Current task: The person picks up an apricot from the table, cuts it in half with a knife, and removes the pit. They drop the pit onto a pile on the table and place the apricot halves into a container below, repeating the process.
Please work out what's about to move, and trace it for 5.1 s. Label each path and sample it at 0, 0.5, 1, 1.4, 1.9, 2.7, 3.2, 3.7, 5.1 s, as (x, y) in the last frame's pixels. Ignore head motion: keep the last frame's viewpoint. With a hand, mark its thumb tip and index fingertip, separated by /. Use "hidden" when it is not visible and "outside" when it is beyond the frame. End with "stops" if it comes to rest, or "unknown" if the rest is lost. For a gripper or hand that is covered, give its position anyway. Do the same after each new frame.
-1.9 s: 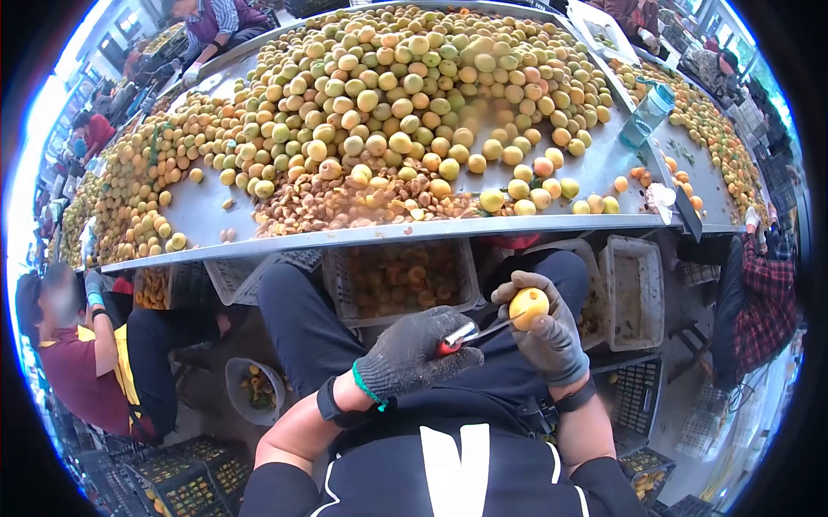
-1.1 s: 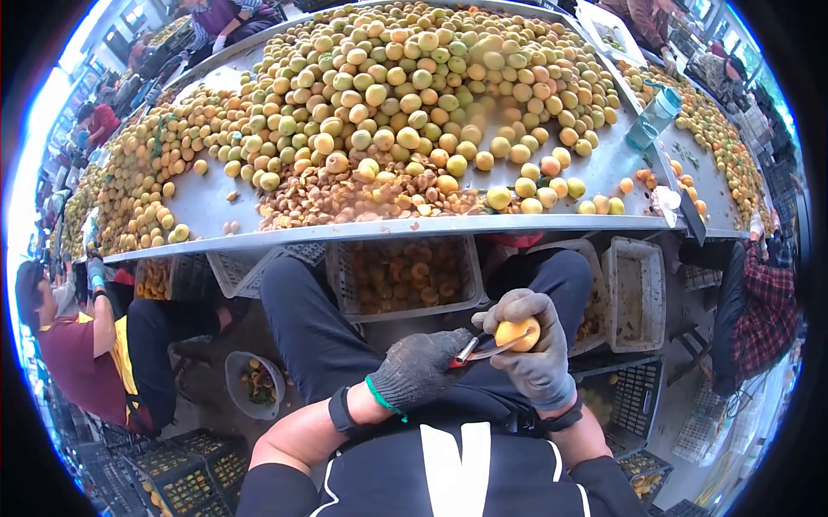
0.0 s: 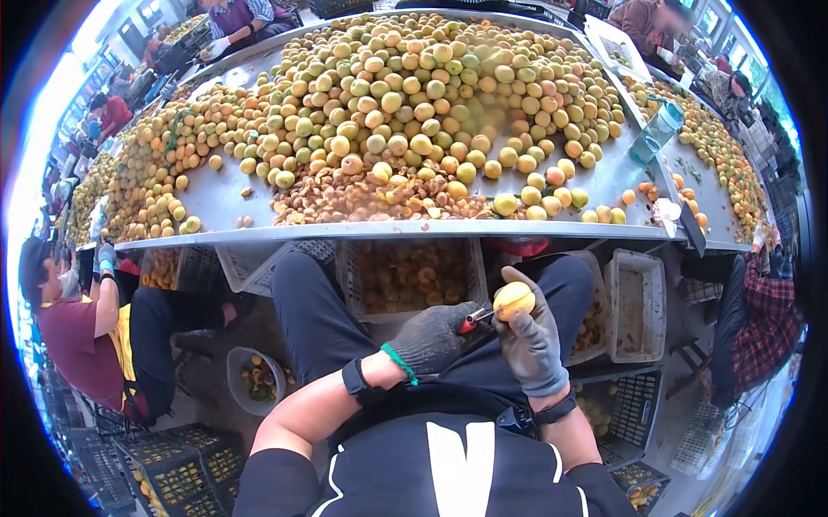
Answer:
red-handled curved pitting knife: (475, 319) (470, 319) (464, 321) (458, 321) (457, 326) (439, 313) (476, 321) (469, 350) (430, 279)
yellow apricot: (514, 301) (502, 298) (487, 307) (483, 306) (481, 318) (502, 304) (482, 322) (476, 343) (457, 362)
left hand: (477, 335)/(481, 317) (474, 336)/(475, 322) (471, 335)/(465, 323) (463, 335)/(461, 321) (463, 341)/(462, 321) (460, 338)/(458, 318) (484, 352)/(485, 289) (478, 358)/(493, 304) (463, 288)/(475, 290)
right hand: (523, 314)/(510, 273) (497, 310)/(505, 275) (496, 310)/(484, 286) (468, 323)/(483, 286) (482, 327)/(472, 300) (518, 290)/(489, 287) (472, 314)/(471, 302) (455, 347)/(459, 319) (450, 344)/(431, 341)

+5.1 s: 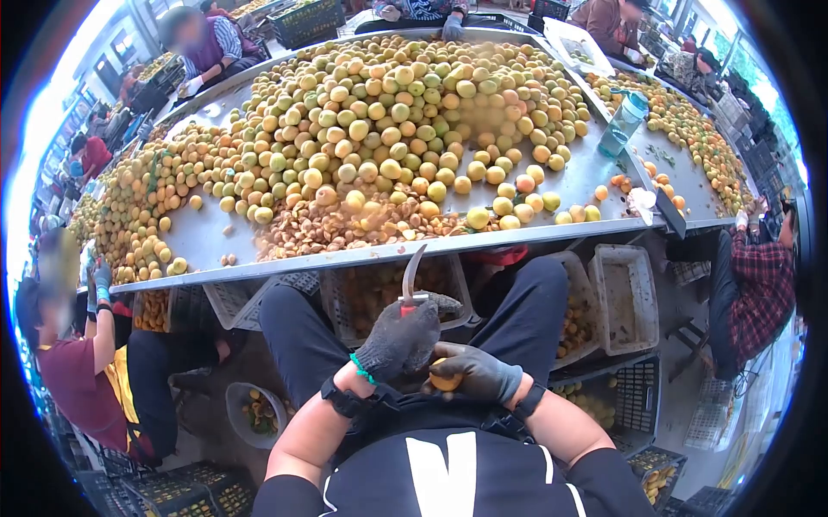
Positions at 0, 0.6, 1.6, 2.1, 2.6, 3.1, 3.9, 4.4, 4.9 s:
red-handled curved pitting knife: (408, 300) (374, 273) (387, 293) (356, 278) (370, 286) (390, 284) (373, 291) (365, 287) (326, 309)
yellow apricot: (445, 376) (457, 346) (449, 363) (446, 343) (446, 343) (448, 341) (456, 360) (434, 336) (421, 292)
left hand: (439, 305)/(453, 305) (400, 259)/(416, 251) (412, 289)/(433, 269) (378, 262)/(404, 262) (395, 273)/(414, 278) (415, 278)/(434, 273) (402, 280)/(422, 291) (371, 262)/(383, 275) (325, 284)/(334, 295)
right hand: (436, 359)/(418, 359) (456, 320)/(436, 323) (444, 353)/(427, 343) (436, 351)/(433, 327) (429, 351)/(434, 327) (434, 349)/(436, 330) (428, 364)/(438, 337) (426, 335)/(423, 324) (424, 264)/(421, 265)

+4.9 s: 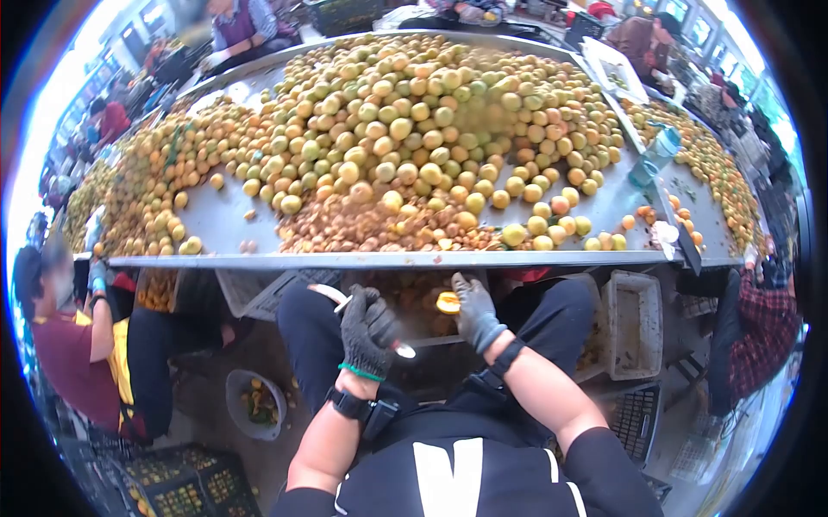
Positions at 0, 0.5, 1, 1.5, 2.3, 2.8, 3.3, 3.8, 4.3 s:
red-handled curved pitting knife: (358, 314) (375, 317) (398, 308) (426, 325) (478, 356) (471, 377) (459, 319) (478, 363) (475, 371)
red-blushed orange apricot: (559, 206) (559, 206) (558, 207) (464, 311) (507, 363) (497, 379) (507, 347) (530, 352) (527, 356)
left hand: (360, 287)/(369, 301) (378, 293)/(387, 303) (414, 299)/(420, 307) (450, 320)/(441, 309) (478, 392)/(470, 356) (467, 397)/(463, 372) (478, 356)/(474, 328) (484, 384)/(476, 359) (472, 390)/(472, 363)
right hand: (456, 275)/(451, 275) (471, 242)/(466, 242) (556, 206)/(559, 203) (449, 314)/(449, 297) (482, 384)/(492, 352) (478, 397)/(479, 373) (498, 361)/(500, 336) (517, 374)/(522, 328) (508, 378)/(519, 339)

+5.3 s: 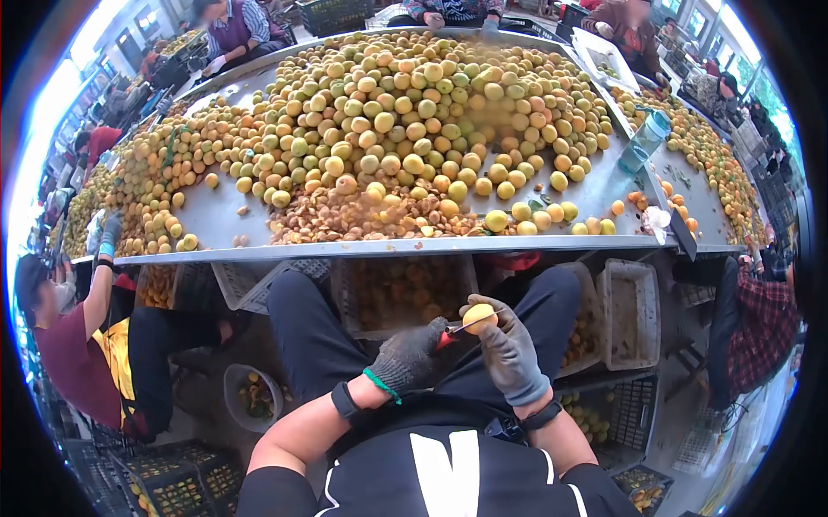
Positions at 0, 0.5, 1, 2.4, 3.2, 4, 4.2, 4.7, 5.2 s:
red-handled curved pitting knife: (450, 333) (452, 333) (455, 333) (463, 308) (429, 315) (411, 323) (398, 309) (397, 278) (373, 268)
red-blushed orange apricot: (479, 318) (480, 319) (485, 314) (465, 335) (459, 329) (444, 331) (436, 317) (441, 304) (456, 304)
left hand: (456, 358)/(447, 333) (457, 352)/(444, 334) (458, 352)/(444, 334) (478, 356)/(469, 302) (473, 351)/(470, 308) (463, 346)/(457, 306) (452, 330)/(451, 306) (426, 283)/(441, 271) (387, 268)/(418, 262)
right hand: (477, 330)/(475, 297) (475, 327)/(476, 301) (485, 322)/(480, 296) (461, 329)/(454, 311) (463, 315)/(457, 307) (465, 311)/(460, 322) (436, 339)/(443, 335) (457, 287)/(447, 281) (457, 305)/(453, 277)

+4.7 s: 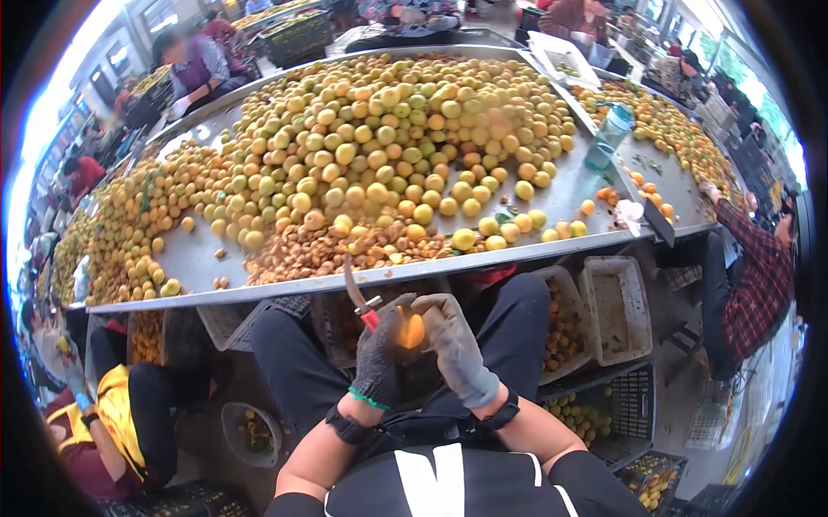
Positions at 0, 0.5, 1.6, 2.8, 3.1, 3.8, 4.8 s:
red-handled curved pitting knife: (366, 310) (343, 302) (379, 313) (379, 321) (375, 322) (389, 327) (352, 321)
red-blushed orange apricot: (410, 331) (427, 328) (440, 381) (436, 375) (437, 374) (430, 365) (431, 348)
left hand: (393, 312)/(408, 299) (355, 302)/(386, 292) (412, 325)/(419, 329) (391, 296)/(402, 295) (393, 306)/(401, 308) (406, 318)/(417, 319) (341, 284)/(350, 311)
right hand: (423, 314)/(414, 308) (427, 330)/(420, 303) (440, 369)/(418, 361) (430, 386)/(420, 362) (434, 379)/(422, 357) (422, 371)/(414, 355) (438, 326)/(419, 330)

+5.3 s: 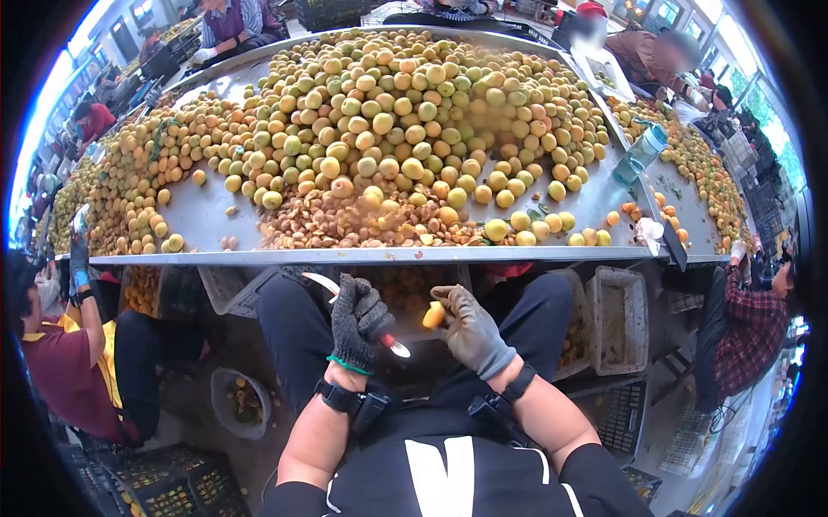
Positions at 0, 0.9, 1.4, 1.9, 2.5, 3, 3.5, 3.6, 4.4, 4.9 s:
red-handled curved pitting knife: (354, 310) (376, 307) (393, 304) (412, 309) (462, 332) (473, 353) (474, 362) (474, 363) (471, 324) (464, 307)
pale yellow-orange apricot: (552, 222) (552, 222) (554, 222) (481, 291) (512, 338) (501, 358) (511, 360) (511, 359) (518, 335) (619, 290)
left hand: (346, 278)/(358, 293) (371, 278)/(384, 294) (399, 282)/(408, 296) (431, 306)/(427, 306) (470, 358)/(468, 342) (472, 377)/(473, 347) (467, 381)/(465, 361) (468, 382)/(467, 362) (484, 344)/(483, 330) (473, 334)/(473, 322)
right hand: (456, 289)/(438, 290) (558, 212)/(554, 211) (556, 231)/(556, 214) (470, 298)/(463, 272) (492, 359)/(501, 321) (485, 377)/(490, 339) (501, 377)/(501, 343) (501, 379)/(501, 344) (511, 337)/(514, 319) (623, 293)/(615, 272)

